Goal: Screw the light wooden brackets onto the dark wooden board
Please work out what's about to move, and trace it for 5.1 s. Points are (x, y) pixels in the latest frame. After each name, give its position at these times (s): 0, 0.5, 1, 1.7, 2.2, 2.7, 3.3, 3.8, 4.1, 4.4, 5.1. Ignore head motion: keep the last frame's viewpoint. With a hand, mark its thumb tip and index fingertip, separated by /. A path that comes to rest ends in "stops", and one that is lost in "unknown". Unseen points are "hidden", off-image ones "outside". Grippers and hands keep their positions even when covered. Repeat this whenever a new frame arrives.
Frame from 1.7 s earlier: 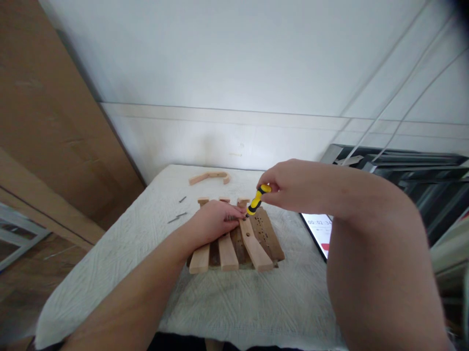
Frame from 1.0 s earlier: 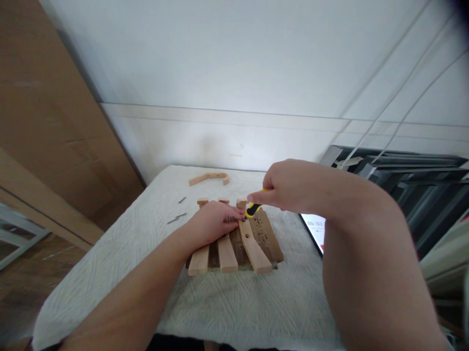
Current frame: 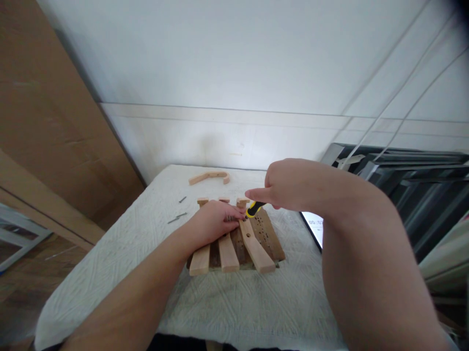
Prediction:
yellow and black screwdriver: (256, 207) (256, 204) (254, 199) (255, 206) (257, 203) (258, 199) (278, 152) (270, 131) (272, 152) (284, 142) (280, 216)
small metal screw: (182, 199) (182, 199) (182, 199) (182, 199) (182, 199) (182, 199) hidden hidden hidden (171, 176) hidden
left hand: (240, 224)/(251, 225) (239, 224)/(249, 225) (240, 224)/(249, 224) (239, 223)/(250, 224) (240, 223)/(253, 224) (240, 224)/(251, 224) (211, 198)/(226, 202) (179, 193)/(186, 190) (179, 202)/(183, 204) (182, 179)/(186, 175) (242, 227)/(251, 231)
right hand: (246, 194)/(267, 194) (253, 196)/(267, 198) (259, 194)/(263, 199) (254, 195)/(268, 197) (260, 202)/(263, 203) (257, 183)/(277, 191) (305, 136)/(303, 150) (308, 117)/(299, 116) (302, 125)/(298, 133) (318, 111)/(313, 124) (278, 195)/(285, 203)

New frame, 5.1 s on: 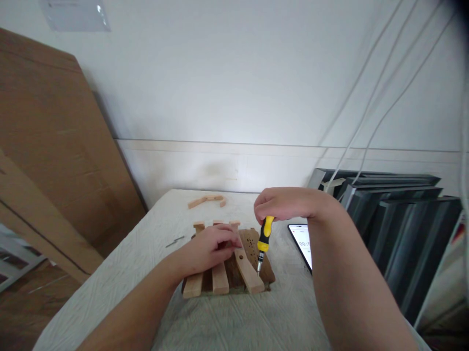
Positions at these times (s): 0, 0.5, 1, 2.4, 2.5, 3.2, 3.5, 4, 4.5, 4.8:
yellow and black screwdriver: (265, 238) (263, 245) (248, 259) (256, 231) (250, 232) (250, 234) stops
left hand: (234, 248)/(242, 252) (235, 244)/(242, 253) (234, 241)/(233, 250) (241, 258)/(243, 257) (241, 259)/(242, 258) (240, 259)/(240, 258) (240, 259)/(241, 258) (240, 261)/(240, 258) (240, 272)/(241, 260) (241, 272)/(242, 260)
right hand: (262, 219)/(269, 226) (255, 227)/(262, 231) (240, 245)/(244, 250) (251, 218)/(257, 222) (246, 220)/(253, 222) (243, 223)/(253, 226) (243, 223)/(252, 224) (244, 221)/(250, 231) unknown

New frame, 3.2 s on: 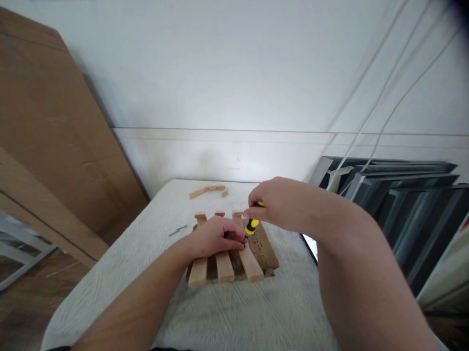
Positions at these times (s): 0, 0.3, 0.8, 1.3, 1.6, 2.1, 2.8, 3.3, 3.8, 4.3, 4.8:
left hand: (242, 248)/(243, 247) (242, 247)/(243, 247) (243, 250)/(243, 247) (243, 260)/(244, 249) stops

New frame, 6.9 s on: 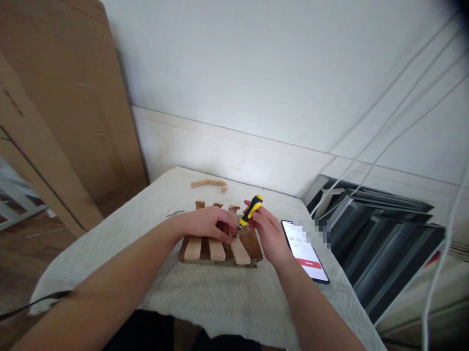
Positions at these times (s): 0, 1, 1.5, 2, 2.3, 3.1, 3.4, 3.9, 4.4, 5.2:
yellow and black screwdriver: (250, 212) (245, 210) (249, 214) (249, 213) (251, 215) (250, 214) (254, 214) (253, 215) (256, 219) (252, 214)
right hand: (250, 212)/(244, 207) (249, 212)/(243, 212) (248, 216)/(244, 208) (247, 215)/(244, 212) (242, 217)/(246, 213) (247, 214)/(246, 212) (245, 215)/(249, 216) (244, 216)/(247, 217) (247, 216)/(249, 222) (243, 216)/(244, 217)

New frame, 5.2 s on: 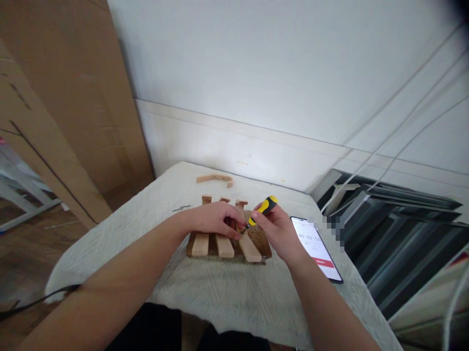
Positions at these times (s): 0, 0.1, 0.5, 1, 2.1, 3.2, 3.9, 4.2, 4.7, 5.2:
yellow and black screwdriver: (262, 210) (261, 209) (260, 211) (259, 210) (257, 210) (261, 215) (280, 208) (272, 212) (273, 210) (275, 217)
left hand: (240, 240)/(244, 234) (240, 240)/(244, 235) (240, 240)/(242, 236) (241, 240)/(242, 236) (239, 238)/(241, 236) (240, 238)/(242, 234) (228, 225)/(245, 231) (213, 189)/(218, 190) (225, 198)/(225, 197) (227, 201)/(229, 202)
right hand: (252, 212)/(254, 212) (254, 212)/(252, 210) (250, 214)/(255, 213) (249, 214)/(251, 212) (246, 217)/(247, 210) (250, 219)/(252, 216) (279, 196)/(279, 208) (281, 196)/(278, 205) (280, 196)/(273, 206) (277, 196)/(273, 207)

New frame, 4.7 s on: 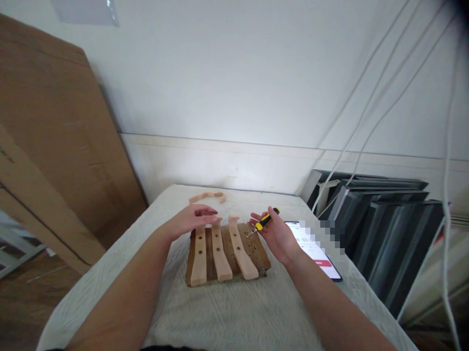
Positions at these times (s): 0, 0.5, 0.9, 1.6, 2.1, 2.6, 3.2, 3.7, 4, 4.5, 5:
yellow and black screwdriver: (265, 221) (267, 229) (257, 234) (259, 232) (257, 227) (258, 228) (257, 227) (259, 229) (261, 230) (273, 227) (263, 224)
light wooden bracket: (207, 195) (207, 195) (207, 195) (207, 195) (205, 196) (207, 196) (202, 201) (228, 192) (234, 197) (253, 223) (260, 256)
left hand: (217, 218)/(218, 217) (220, 221)/(223, 220) (218, 223)/(222, 222) (218, 222)/(221, 222) (192, 202)/(195, 200) (194, 205)/(195, 207) (193, 203)/(195, 208) (204, 192)/(206, 189) (212, 197)/(214, 192) (226, 225)/(233, 216) (239, 244)/(251, 250)
right hand: (268, 207)/(264, 218) (265, 208)/(263, 220) (254, 215)/(242, 223) (258, 213)/(255, 227) (264, 208)/(254, 220) (263, 208)/(255, 221) (267, 209)/(256, 220) (259, 212)/(257, 222) (251, 219)/(252, 218) (267, 207)/(267, 212) (246, 225)/(252, 232)

